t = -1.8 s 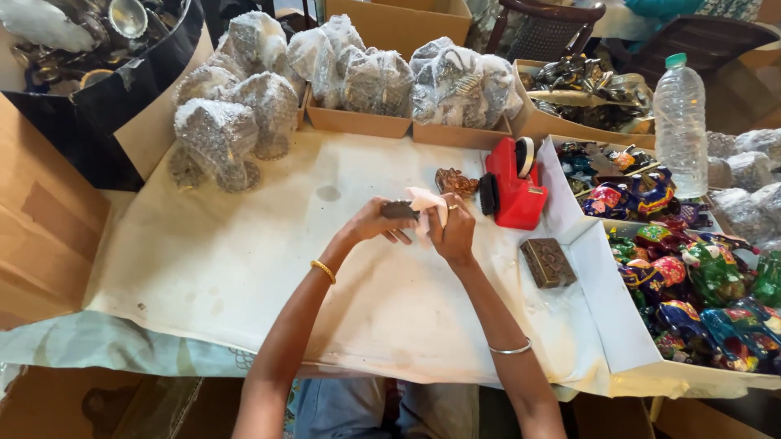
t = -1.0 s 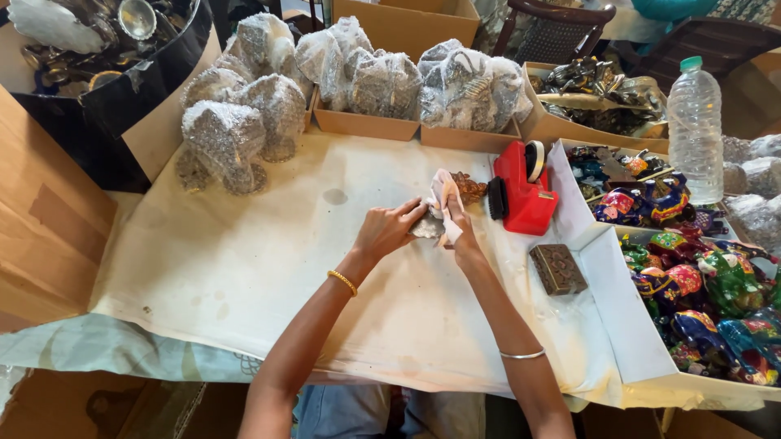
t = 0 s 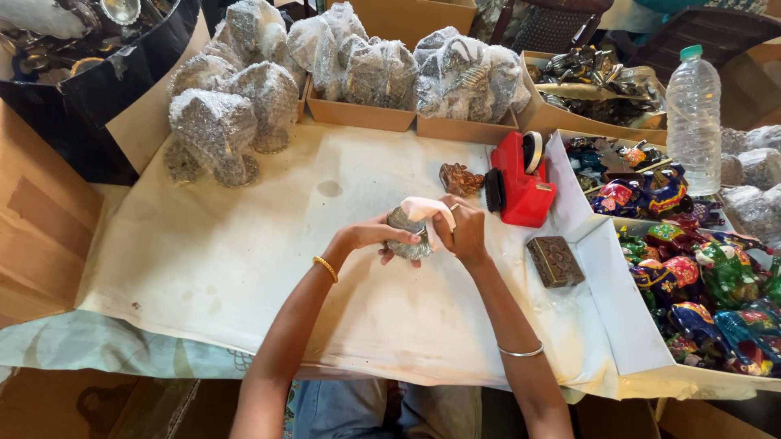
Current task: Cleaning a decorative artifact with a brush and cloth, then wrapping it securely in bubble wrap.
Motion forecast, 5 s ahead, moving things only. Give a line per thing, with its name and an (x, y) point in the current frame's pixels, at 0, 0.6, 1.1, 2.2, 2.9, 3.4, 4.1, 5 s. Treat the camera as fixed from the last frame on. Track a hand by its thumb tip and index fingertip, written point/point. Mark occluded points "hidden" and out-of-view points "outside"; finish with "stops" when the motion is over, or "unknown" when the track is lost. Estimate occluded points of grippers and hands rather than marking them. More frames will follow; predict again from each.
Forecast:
metal peacock figurine: (406, 235) (424, 216) (403, 199) (405, 201) (405, 203) (412, 210) (418, 206) (432, 230)
pale pink cloth: (428, 210) (443, 187) (438, 187) (453, 189) (435, 177) (431, 172) (434, 175) (438, 212)
left hand: (418, 239)/(425, 236) (407, 214)/(422, 194) (419, 212)/(419, 195) (419, 211)/(409, 197) (421, 219)/(418, 206) (422, 215)/(423, 214) (434, 224)/(418, 220) (427, 244)/(423, 219)
right hand: (435, 208)/(437, 205) (453, 183)/(440, 193) (441, 199)/(448, 180) (461, 184)/(462, 174) (427, 198)/(436, 176) (438, 197)/(437, 180) (442, 193)/(444, 176) (450, 194)/(452, 210)

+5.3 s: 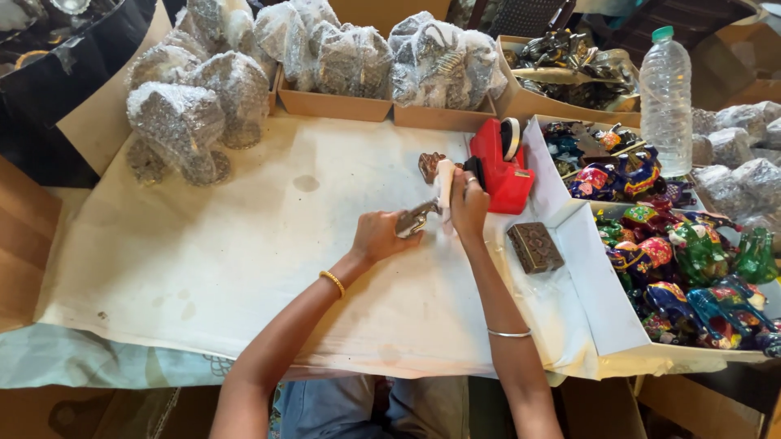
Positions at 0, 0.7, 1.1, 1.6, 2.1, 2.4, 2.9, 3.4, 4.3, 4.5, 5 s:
metal peacock figurine: (414, 218) (402, 212) (395, 208) (384, 180) (397, 188) (404, 196) (418, 210) (376, 175) (392, 188) (364, 169) (382, 183)
pale pink cloth: (445, 190) (394, 214) (416, 195) (411, 185) (439, 152) (402, 184) (418, 184) (400, 197) (415, 167) (376, 188) (404, 174)
left hand: (422, 234)/(408, 223) (413, 235)/(396, 228) (415, 220)/(407, 215) (413, 214)/(408, 210) (397, 204)/(400, 205) (400, 217)/(400, 220) (412, 224)/(411, 222) (383, 189)/(387, 198) (386, 191)/(393, 219) (350, 178)/(370, 198) (374, 183)/(382, 211)
right hand: (459, 170)/(454, 180) (396, 207)/(395, 201) (412, 195)/(416, 189) (408, 191)/(415, 169) (438, 185)/(438, 156) (394, 212)/(383, 189) (438, 175)/(426, 188) (396, 195)/(406, 186) (405, 210)/(409, 183) (363, 234)/(372, 196) (376, 227)/(396, 177)

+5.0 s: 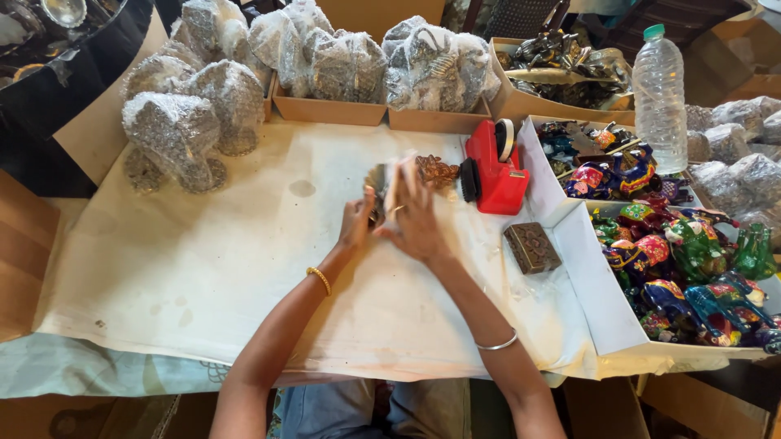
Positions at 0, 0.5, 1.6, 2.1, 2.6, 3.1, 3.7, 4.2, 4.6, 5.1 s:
metal peacock figurine: (377, 189) (379, 182) (426, 217) (414, 212) (404, 207) (395, 202) (403, 186) (401, 191) (381, 193) (396, 203)
pale pink cloth: (399, 179) (414, 171) (449, 185) (369, 197) (383, 193) (404, 183) (427, 179) (425, 182) (425, 178) (425, 193)
left hand: (369, 189)/(379, 217) (389, 196)/(384, 218) (415, 226)/(402, 218) (390, 210)/(369, 174) (396, 215)/(398, 204) (398, 226)/(403, 240) (395, 202)/(406, 215) (386, 197)/(387, 190) (373, 192)/(372, 199) (395, 206)/(391, 199)
right hand: (372, 233)/(391, 182) (411, 200)/(413, 168) (479, 172)/(463, 193) (368, 222)/(380, 180) (380, 218)/(400, 175) (388, 205)/(405, 172) (411, 190)/(418, 191) (416, 192)/(427, 181) (415, 192)/(438, 166) (429, 188)/(432, 179)

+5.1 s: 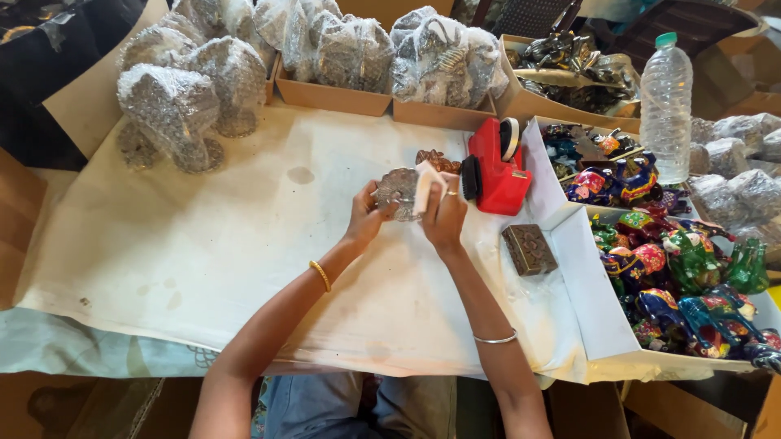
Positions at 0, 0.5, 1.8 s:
metal peacock figurine: (398, 195) (396, 200) (382, 185)
pale pink cloth: (428, 187) (417, 203) (458, 190)
left hand: (396, 198)/(393, 191) (384, 197)/(388, 190) (384, 192)/(367, 168)
right hand: (432, 182)/(436, 174) (418, 195)/(416, 182) (379, 218)/(395, 178)

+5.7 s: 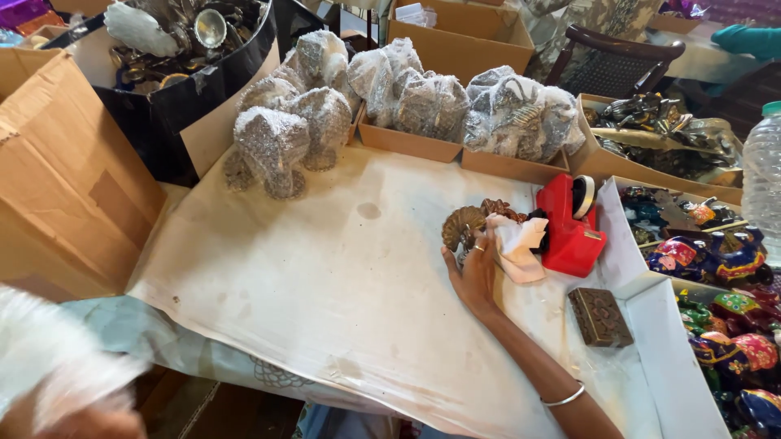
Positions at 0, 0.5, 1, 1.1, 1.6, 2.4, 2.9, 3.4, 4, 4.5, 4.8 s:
metal peacock figurine: (464, 230) (447, 238) (454, 241) (454, 241) (454, 241) (454, 241) (454, 241) (454, 241) (454, 241) (424, 244) (411, 248)
bubble wrap sheet: hidden (355, 142) (407, 175) (409, 172) (424, 220) (453, 222) (463, 223) (424, 206) (434, 242) (409, 248) (411, 240)
right hand: (444, 249)/(476, 229) (434, 249)/(470, 217) (446, 198)/(454, 180) (470, 192)/(468, 181) (502, 173)/(493, 185) (501, 183)/(489, 185) (511, 184)/(492, 185) (477, 219)/(475, 211) (489, 216)/(494, 224) (446, 237)/(449, 241) (463, 220)/(469, 218)

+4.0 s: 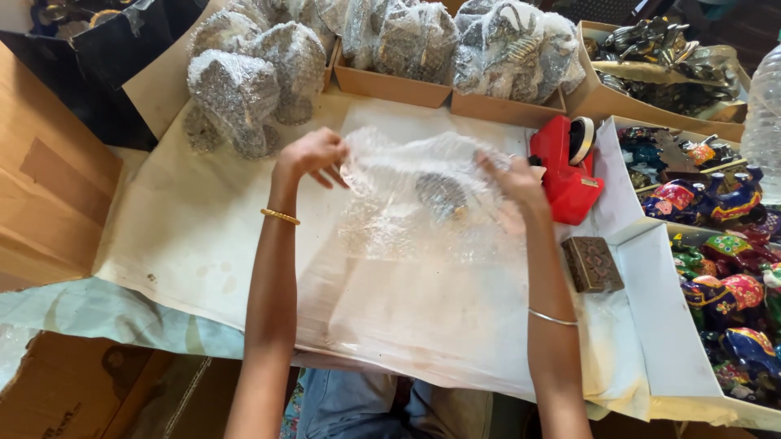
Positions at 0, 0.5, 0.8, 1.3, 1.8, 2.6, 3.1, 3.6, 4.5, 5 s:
metal peacock figurine: (442, 195) (410, 195) (397, 199) (397, 199) (394, 199) (400, 196) (392, 196) (393, 195) (427, 183) (442, 181)
bubble wrap sheet: (421, 193) (394, 200) (396, 191) (396, 199) (394, 200) (398, 191) (392, 191) (394, 186) (413, 160) (411, 161)
left hand: (344, 147)/(348, 159) (339, 162)/(328, 147) (322, 146)/(317, 129) (334, 158)/(320, 132) (369, 224)/(388, 165) (378, 227)/(394, 165) (379, 223)/(393, 169) (378, 224)/(391, 177) (393, 175)/(406, 158) (381, 163)/(388, 158)
right hand: (479, 161)/(483, 170) (433, 186)/(436, 189) (451, 167)/(457, 164) (450, 173)/(479, 153) (403, 234)/(415, 169) (416, 222)/(423, 170) (413, 212)/(414, 189) (412, 209)/(416, 194) (459, 172)/(453, 171) (459, 173)/(445, 170)

